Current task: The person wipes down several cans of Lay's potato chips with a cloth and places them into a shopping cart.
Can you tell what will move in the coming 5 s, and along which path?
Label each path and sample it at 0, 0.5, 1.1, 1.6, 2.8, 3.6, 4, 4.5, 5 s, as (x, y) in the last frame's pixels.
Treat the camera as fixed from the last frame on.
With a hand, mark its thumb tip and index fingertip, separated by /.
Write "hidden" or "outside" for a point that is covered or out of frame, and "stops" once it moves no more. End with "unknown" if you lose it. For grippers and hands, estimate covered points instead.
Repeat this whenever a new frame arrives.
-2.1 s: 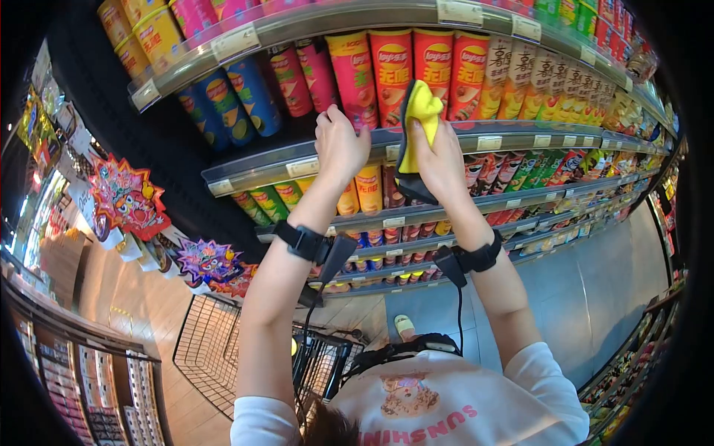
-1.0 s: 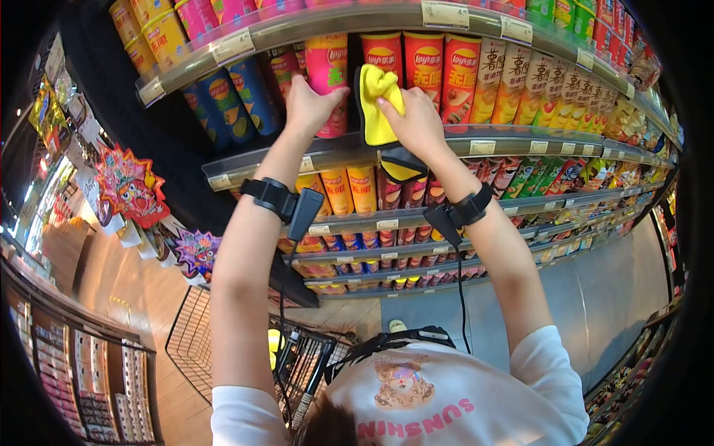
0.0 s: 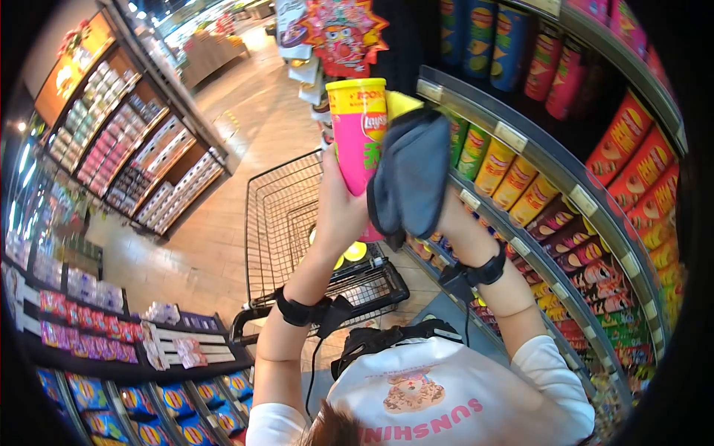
yellow and grey cleaning cloth: (411, 167) (313, 180) (314, 173) (305, 200) (345, 235) (358, 242) (376, 217) (354, 203) (334, 248)
pink Lay's can with yellow lid: (360, 154) (331, 239) (303, 222) (319, 198) (303, 218) (322, 203) (314, 223) (283, 224) (287, 237)
left hand: (380, 175)/(352, 142) (350, 238)/(305, 197) (283, 232)/(321, 210) (332, 229)/(320, 207) (251, 175)/(256, 160) (262, 169)/(254, 155) (337, 228)/(268, 204) (284, 222)/(229, 218) (263, 220)/(246, 213)
right hand: (389, 170)/(399, 119) (296, 176)/(310, 138) (298, 191)/(279, 181) (304, 220)/(302, 160) (335, 231)/(315, 225) (363, 177)/(343, 176) (372, 160)/(337, 172) (348, 213)/(346, 178) (351, 248)/(327, 220)

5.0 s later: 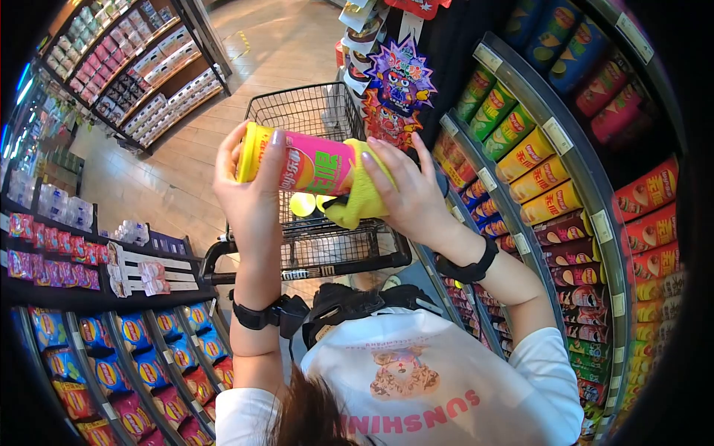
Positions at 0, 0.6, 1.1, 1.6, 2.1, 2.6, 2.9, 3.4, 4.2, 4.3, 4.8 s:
yellow and grey cleaning cloth: (359, 192) (390, 209) (350, 175) (419, 163) (406, 211) (454, 177) (474, 200) (467, 201) (455, 202) stops
pink Lay's can with yellow lid: (310, 164) (338, 177) (306, 142) (330, 156) (317, 159) (289, 138) (289, 151) (297, 181) (300, 179) stops
left hand: (283, 135)/(258, 124) (313, 132)/(292, 92) (268, 110)/(271, 114) (249, 137)/(277, 136) (302, 171)/(221, 124) (302, 126)/(265, 95) (294, 160)/(279, 134) (303, 193)/(288, 167) (311, 191)/(292, 169) stops
right hand: (375, 196)/(364, 155) (384, 236)/(353, 191) (364, 189)/(355, 128) (378, 172)/(377, 126) (405, 174)/(379, 161) (458, 154)/(448, 149) (480, 176)/(470, 170) unknown

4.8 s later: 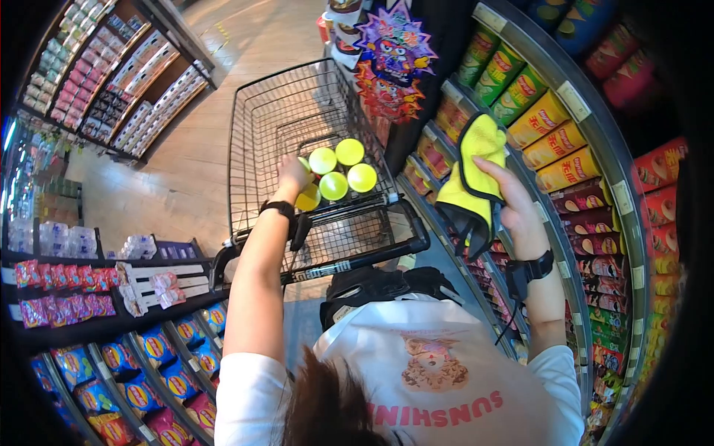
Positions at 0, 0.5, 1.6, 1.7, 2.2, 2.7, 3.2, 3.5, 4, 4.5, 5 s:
yellow and grey cleaning cloth: (472, 182) (476, 180) (377, 139) (298, 158) (210, 245) (224, 247) (223, 248) (222, 247) (220, 248) (234, 231) (290, 187)
pink Lay's can with yellow lid: (302, 168) (299, 169) (295, 171) (295, 171) (295, 171) (287, 172) (293, 173) (290, 173) (271, 128) (338, 113) (325, 142)
left hand: (312, 179)/(290, 158) (316, 179)/(287, 150) (377, 152)/(367, 142) (299, 172)/(288, 160) (225, 259)/(217, 246) (246, 249)/(239, 229) (243, 251)/(231, 228) (243, 251)/(230, 228) (242, 250)/(229, 228) (265, 234)/(244, 217) (351, 222)/(321, 181)
right hand: (477, 160)/(464, 156) (477, 159)/(465, 154) (463, 165)/(398, 156) (431, 169)/(400, 145) (369, 148)/(369, 133) (290, 184)/(293, 159) (309, 178)/(292, 157) (309, 179)/(289, 156) (280, 107)/(284, 72) (332, 94)/(347, 31) (297, 105)/(353, 45)

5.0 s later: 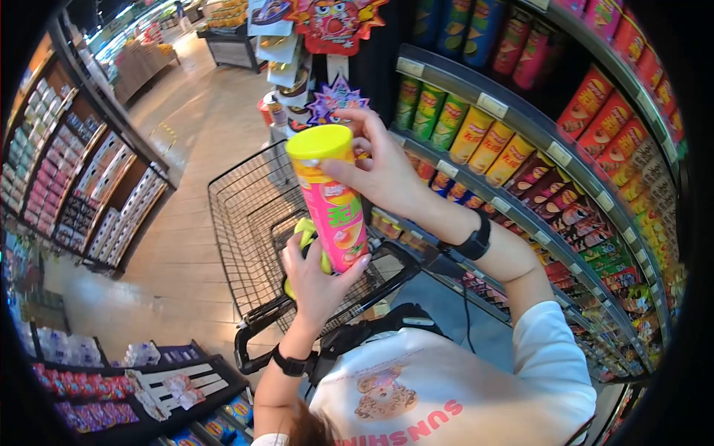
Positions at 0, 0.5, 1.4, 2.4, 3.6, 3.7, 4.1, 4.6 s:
yellow and grey cleaning cloth: (305, 248) (278, 255) (236, 351) (235, 341) (371, 275) (378, 275) (386, 274) (358, 262)
pink Lay's can with yellow lid: (332, 201) (315, 203) (272, 249) (286, 253) stops
blue lime Lay's can with yellow lid: (301, 264) (301, 264) (301, 264) (300, 266) (366, 177) (373, 175) (384, 171) (370, 163)
left hand: (360, 260)/(328, 237) (332, 258)/(301, 240) (238, 353)/(242, 363) (238, 344)/(227, 344) (387, 257)/(335, 229) (396, 256)/(343, 227) (402, 256)/(349, 229) (375, 249)/(328, 215)
right hand: (319, 176)/(334, 127) (313, 188)/(306, 161) (284, 263)/(268, 241) (303, 265)/(289, 269) (396, 145)/(373, 80) (403, 144)/(382, 79) (416, 128)/(399, 84) (367, 168)/(362, 136)

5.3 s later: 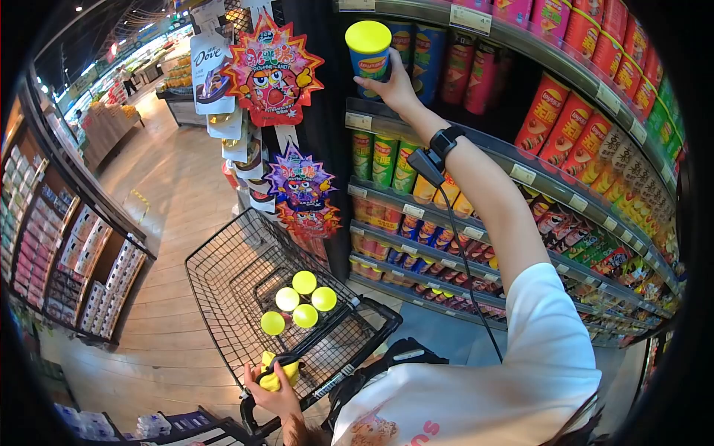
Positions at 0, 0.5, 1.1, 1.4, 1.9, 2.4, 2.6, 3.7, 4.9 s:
yellow and grey cleaning cloth: (278, 371) (289, 353) (292, 362) (290, 365) (273, 376) (263, 392) (263, 414) (313, 381) (403, 306)
blue lime Lay's can with yellow lid: (369, 61) (370, 61) (358, 60) stops
blue lime Lay's can with yellow lid: (305, 316) (305, 316) (305, 316) (305, 316) (305, 316) (305, 316) (304, 317) (296, 305) (393, 201)
left hand: (275, 367)/(246, 364) (285, 351)/(260, 347) (289, 359)/(264, 356) (288, 362)/(263, 358) (269, 372)/(248, 370) (255, 400)/(240, 387) (257, 423)/(243, 413) (311, 367)/(269, 336) (413, 277)/(346, 219)
right hand: (359, 79)/(378, 51) (353, 69)/(378, 62) (350, 90)/(376, 70) (350, 93)/(371, 77) (324, 152)/(321, 124) (307, 312)/(289, 306) (320, 306)/(294, 311) (328, 250)/(276, 269) (394, 253)/(387, 190)

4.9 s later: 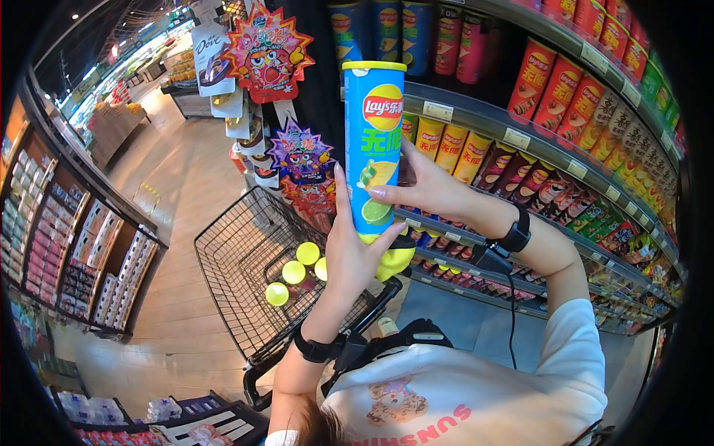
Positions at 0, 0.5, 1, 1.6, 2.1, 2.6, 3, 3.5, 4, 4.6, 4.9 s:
yellow and grey cleaning cloth: (390, 255) (362, 271) (360, 131) (378, 77) (379, 79) (369, 89) (342, 145) (325, 204) (239, 274) (230, 333) (244, 328)
blue lime Lay's can with yellow lid: (374, 151) (385, 54) (382, 33) (380, 32) (378, 33) (375, 34) (371, 61) stops
left hand: (400, 228)/(332, 171) (362, 250)/(300, 208) (354, 106)/(336, 74) (382, 56)/(356, 31) (376, 57)/(362, 41) (368, 70)/(358, 56) (337, 96)/(338, 122) (310, 209)/(303, 190) (216, 249)/(207, 246) (206, 339)/(191, 343) (245, 334)/(234, 328)
right hand: (373, 195)/(369, 143) (373, 87)/(388, 55) (373, 59)/(395, 31) (376, 59)/(389, 38) (372, 59)/(390, 53) (365, 63)/(394, 50) (357, 128)/(355, 115) (338, 165)/(331, 168) (314, 192)/(306, 185) (236, 266)/(237, 265) (282, 266)/(280, 257)

